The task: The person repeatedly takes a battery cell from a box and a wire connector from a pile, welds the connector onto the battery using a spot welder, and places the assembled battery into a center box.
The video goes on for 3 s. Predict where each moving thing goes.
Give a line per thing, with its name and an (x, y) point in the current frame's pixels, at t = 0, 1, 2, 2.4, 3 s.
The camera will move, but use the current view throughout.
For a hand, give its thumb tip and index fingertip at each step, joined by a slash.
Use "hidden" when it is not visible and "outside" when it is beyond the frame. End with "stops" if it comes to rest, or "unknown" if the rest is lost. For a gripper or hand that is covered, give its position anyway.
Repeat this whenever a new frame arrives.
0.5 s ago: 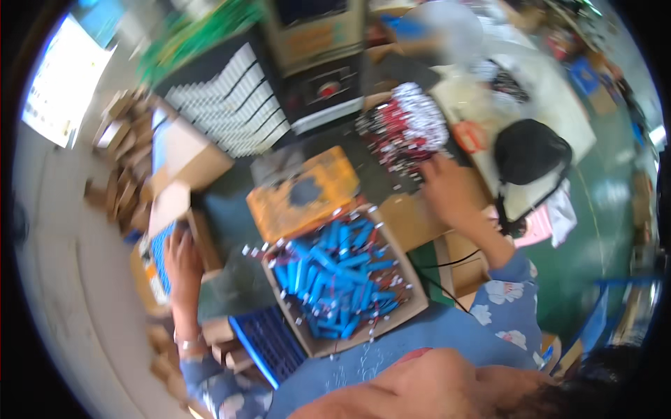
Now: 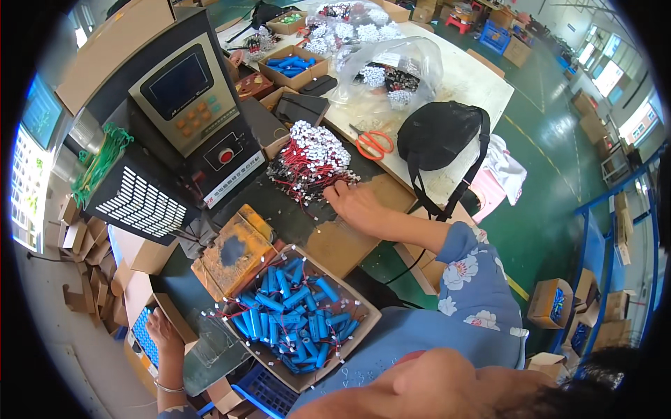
blue battery cell: hidden (216, 271) (220, 259) (226, 255) (211, 270)
wire connector with white plug: hidden (250, 256) (222, 245) (229, 236) (254, 267)
left hand: (172, 324)/(166, 315) (225, 268)/(220, 255) (226, 257)/(221, 252) (229, 255)/(224, 256) (216, 266)/(206, 261)
right hand: (342, 205)/(335, 196) (252, 254)/(256, 252) (221, 246)/(218, 244) (235, 238)/(233, 234) (262, 259)/(254, 263)

